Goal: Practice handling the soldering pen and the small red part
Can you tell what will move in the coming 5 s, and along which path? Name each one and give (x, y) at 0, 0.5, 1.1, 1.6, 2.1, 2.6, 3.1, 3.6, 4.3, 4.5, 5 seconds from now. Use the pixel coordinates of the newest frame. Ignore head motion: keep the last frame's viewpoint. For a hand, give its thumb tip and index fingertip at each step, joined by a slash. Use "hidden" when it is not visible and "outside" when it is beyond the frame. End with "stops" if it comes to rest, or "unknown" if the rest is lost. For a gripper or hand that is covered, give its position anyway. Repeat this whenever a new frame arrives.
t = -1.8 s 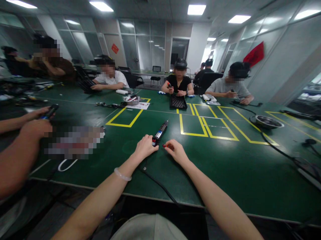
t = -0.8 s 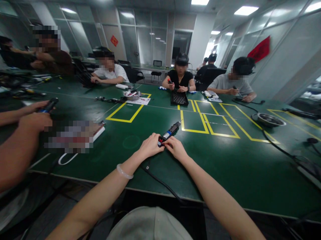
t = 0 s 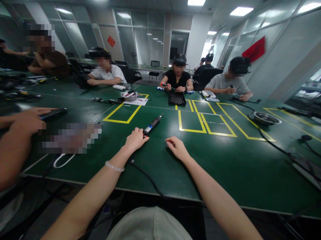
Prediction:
black corded soldering pen with blue label: (151, 126) (123, 121) (124, 122) (124, 122) (124, 122) (124, 122) (124, 122) (141, 125) (165, 133) stops
small red part: hidden hidden (142, 131) (153, 136) (165, 140) (166, 141) (164, 142) (163, 143) (159, 144) stops
left hand: (149, 137)/(143, 133) (128, 130)/(119, 128) (142, 127)/(143, 127) (166, 138)/(171, 135) (166, 142)/(166, 140) (137, 127)/(134, 123) (129, 132)/(119, 130) (143, 138)/(137, 132) (163, 148)/(160, 139) stops

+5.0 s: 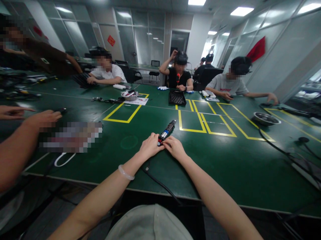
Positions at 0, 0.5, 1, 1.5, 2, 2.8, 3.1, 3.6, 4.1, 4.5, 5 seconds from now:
black corded soldering pen with blue label: (167, 132) (164, 130) (134, 121) (128, 120) (126, 123) (126, 123) (126, 123) (126, 121) (135, 123) (159, 130) (166, 133)
small red part: (160, 143) (156, 140) (154, 137) (151, 135) (148, 132) (169, 139) (167, 140) (166, 140) (165, 141) (163, 143) (159, 140)
left hand: (165, 146)/(160, 139) (161, 142)/(156, 136) (134, 131)/(127, 129) (131, 132)/(126, 129) (148, 130)/(149, 130) (168, 140)/(167, 139) (166, 141)/(167, 138) (129, 132)/(121, 129) (137, 135)/(130, 130) (157, 144)/(153, 137) (163, 149)/(160, 139)
right hand: (164, 144)/(162, 144) (168, 143)/(165, 141) (168, 144)/(165, 143) (168, 144)/(165, 143) (168, 143)/(165, 143) (170, 139)/(169, 141) (168, 141)/(169, 141) (168, 142)/(169, 141) (166, 143)/(168, 142) (165, 145)/(165, 145) (164, 147)/(163, 146)

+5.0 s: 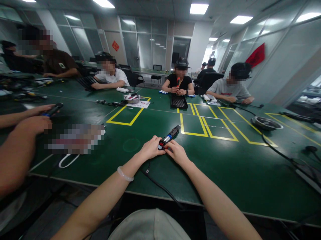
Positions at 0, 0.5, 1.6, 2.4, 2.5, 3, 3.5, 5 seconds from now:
black corded soldering pen with blue label: (170, 137) (171, 136) (135, 124) (132, 121) (133, 125) (133, 125) (133, 125) (129, 124)
small red part: (161, 143) (162, 144) hidden hidden hidden hidden (170, 143) (168, 144)
left hand: (165, 152)/(162, 142) (166, 151)/(162, 143) (134, 133)/(125, 130) (130, 129)/(127, 129) (137, 129)/(136, 128) (171, 143)/(174, 139) (166, 141)/(169, 142) (133, 132)/(125, 126)
right hand: (166, 150)/(165, 150) (166, 149)/(165, 150) (170, 147)/(168, 147) (169, 147)/(167, 147) (169, 147)/(167, 147) (171, 143)/(171, 147) (172, 142)/(171, 145) (170, 147)/(171, 145)

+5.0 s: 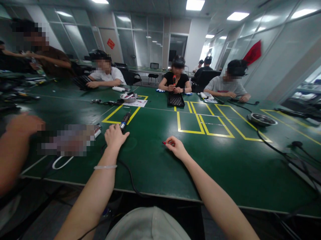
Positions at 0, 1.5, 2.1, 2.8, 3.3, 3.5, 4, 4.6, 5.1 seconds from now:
black corded soldering pen with blue label: (124, 123) (166, 134) (166, 135) (156, 130) (126, 123) (126, 123) (126, 123) (124, 125) (124, 125)
small red part: (164, 143) (159, 142) (158, 145) (148, 139) hidden hidden hidden hidden hidden
left hand: (130, 131)/(121, 126) (162, 150)/(160, 141) (163, 150)/(160, 141) (152, 142)/(148, 135) (128, 133)/(119, 129) (127, 133)/(120, 128) (126, 132)/(123, 131) (166, 146)/(169, 136) (165, 143)/(170, 137)
right hand: (167, 145)/(167, 143) (163, 149)/(161, 147) (162, 147)/(161, 147) (167, 144)/(164, 145) (166, 145)/(164, 146) (166, 146)/(163, 147) (165, 146)/(163, 147) (165, 143)/(165, 146) (166, 143)/(167, 146)

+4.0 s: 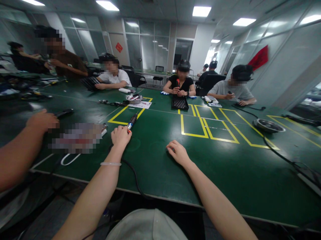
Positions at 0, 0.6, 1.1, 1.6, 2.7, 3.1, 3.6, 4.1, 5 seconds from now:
black corded soldering pen with blue label: (131, 123) (130, 126) (130, 126) (130, 126) (139, 126) (166, 133) (171, 137) (172, 136) (146, 125)
left hand: (131, 132)/(128, 131) (170, 148)/(173, 138) (169, 145)/(174, 140) (168, 147)/(172, 139) (141, 136)/(133, 133) (162, 147)/(158, 140) (166, 151)/(163, 142) (166, 150)/(163, 142) (143, 136)/(137, 131)

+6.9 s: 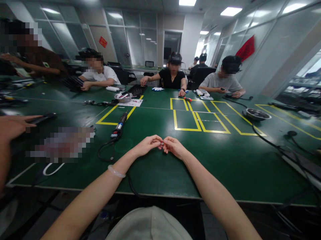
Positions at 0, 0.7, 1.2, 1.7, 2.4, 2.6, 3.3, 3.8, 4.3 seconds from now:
black corded soldering pen with blue label: (120, 125) (120, 125) (119, 125) (144, 128) (161, 135) (161, 135) (161, 133) (148, 128) (120, 125)
small red part: (162, 143) (161, 142) (160, 143) (159, 143) (153, 145) (153, 145) (154, 142) (138, 139) hidden
left hand: (162, 143)/(163, 143) (133, 131)/(129, 125) (123, 135)/(114, 134) (144, 141)/(140, 133) (157, 149)/(156, 139) (157, 149)/(156, 139) (158, 147)/(156, 139) (144, 140)/(140, 133) (122, 135)/(113, 131)
right hand: (163, 141)/(164, 144) (163, 142)/(164, 142) (163, 143)/(162, 141) (160, 145)/(162, 143) (158, 148)/(157, 147) (158, 148)/(157, 147) (159, 146)/(156, 146) (163, 144)/(160, 142) (163, 144)/(160, 144)

